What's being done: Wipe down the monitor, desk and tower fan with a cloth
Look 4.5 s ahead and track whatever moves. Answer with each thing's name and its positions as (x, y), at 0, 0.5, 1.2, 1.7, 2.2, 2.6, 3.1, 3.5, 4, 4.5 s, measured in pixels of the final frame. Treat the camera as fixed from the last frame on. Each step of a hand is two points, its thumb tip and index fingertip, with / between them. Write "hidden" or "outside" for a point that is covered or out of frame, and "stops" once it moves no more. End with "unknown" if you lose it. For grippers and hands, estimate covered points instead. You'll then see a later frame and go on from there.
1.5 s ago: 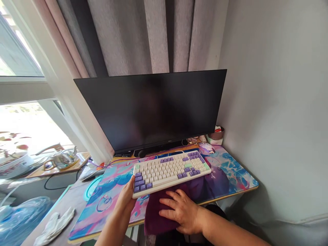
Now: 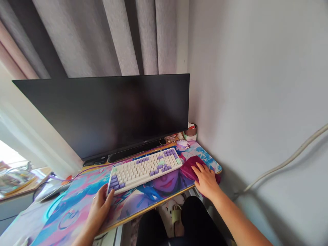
magenta cloth: (197, 169) (203, 151) (204, 151) (201, 150) (193, 146) (208, 160) (164, 195) (125, 217) (83, 240) (81, 235)
white and lilac computer mouse: (182, 144) (182, 144) (180, 145) (185, 156) stops
left hand: (114, 189)/(109, 185) (115, 200)/(104, 191) (108, 201)/(101, 190) (108, 201)/(98, 189) (109, 200)/(101, 191) (112, 200)/(103, 192) (133, 224)/(131, 203) outside/(119, 213) (66, 239)/(87, 221) (94, 241)/(103, 217)
right hand: (198, 180)/(192, 166) (197, 151)/(199, 144) (181, 147)/(182, 142) (191, 152)/(193, 144) (191, 152)/(186, 144) (204, 167)/(201, 158) (166, 216)/(150, 204) (124, 245)/(109, 235) (162, 205)/(152, 197) (183, 184)/(180, 179)

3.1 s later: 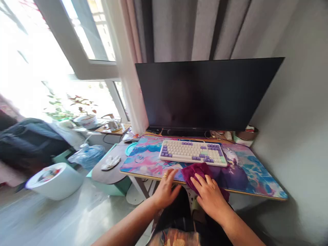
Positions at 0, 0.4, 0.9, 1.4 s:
magenta cloth: (201, 178) (170, 175) (147, 173) (145, 170)
left hand: (175, 183)/(176, 169) (165, 194)/(167, 170) (140, 167)/(149, 164) (150, 178)/(155, 167)
right hand: (201, 195)/(189, 178) (167, 193)/(160, 180) (198, 184)/(191, 173) (222, 179)/(218, 173)

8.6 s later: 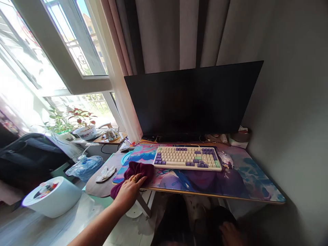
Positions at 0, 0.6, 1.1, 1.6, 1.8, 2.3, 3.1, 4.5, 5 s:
magenta cloth: (134, 178) (184, 203) (205, 229) (206, 225) (243, 197) (255, 170) (243, 159) (232, 162) (232, 162)
left hand: (135, 187)/(147, 177) (181, 190)/(184, 187) (197, 209)/(198, 198) (196, 229)/(201, 206) (198, 218)/(206, 204) (226, 202)/(229, 200) (224, 184)/(221, 187) stops
right hand: (222, 238)/(215, 231) (217, 220)/(210, 206) (199, 245)/(205, 191) (204, 233)/(206, 193) (237, 197)/(241, 175) (242, 170)/(243, 161) (236, 159)/(238, 158) unknown

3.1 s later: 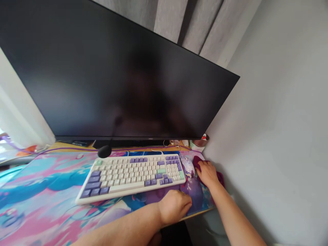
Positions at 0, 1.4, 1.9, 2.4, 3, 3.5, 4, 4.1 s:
magenta cloth: (207, 170) (198, 175) (198, 175) (198, 175) (205, 177) (195, 154) (183, 148) (183, 148)

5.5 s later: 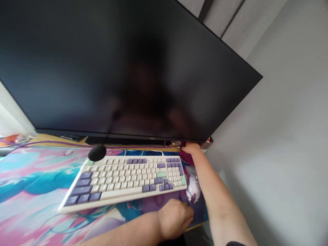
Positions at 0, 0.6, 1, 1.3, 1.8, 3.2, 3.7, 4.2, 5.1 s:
magenta cloth: (187, 156) (192, 161) (202, 168) (202, 160) (188, 154) (208, 172) (208, 172) (208, 172) (219, 177)
left hand: (190, 220)/(187, 222) (190, 219)/(187, 222) (191, 219)/(187, 222) (191, 219)/(187, 222) (190, 221)/(187, 223) (190, 220)/(186, 223) (190, 222)/(186, 224) (191, 225)/(186, 226) (192, 219)/(193, 221)
right hand: (183, 148)/(185, 142) (188, 156)/(185, 151) (194, 162)/(190, 155) (197, 151)/(194, 142) (184, 147)/(183, 141) (189, 151)/(187, 145) (187, 147)/(185, 144) (187, 146)/(184, 144) (201, 172)/(203, 161)

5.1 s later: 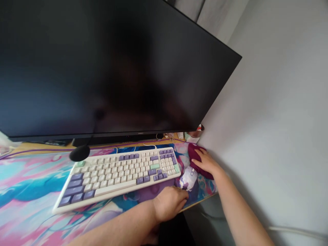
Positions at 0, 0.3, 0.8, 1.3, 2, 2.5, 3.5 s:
magenta cloth: (200, 161) (194, 152) (225, 161) (298, 220) (319, 244) (302, 236) outside
white and lilac computer mouse: (189, 178) (189, 177) (190, 177) (190, 172) (189, 162) stops
left hand: (185, 201)/(187, 203) (184, 197)/(192, 195) (183, 193)/(196, 192) (187, 190)/(196, 183) (192, 182)/(197, 167) (123, 197)/(131, 174) outside
right hand: (193, 160)/(195, 150) (190, 160)/(182, 150) (195, 157)/(187, 149) (208, 178)/(203, 166) (210, 181)/(206, 169) (209, 179)/(205, 169) (206, 192)/(203, 181)

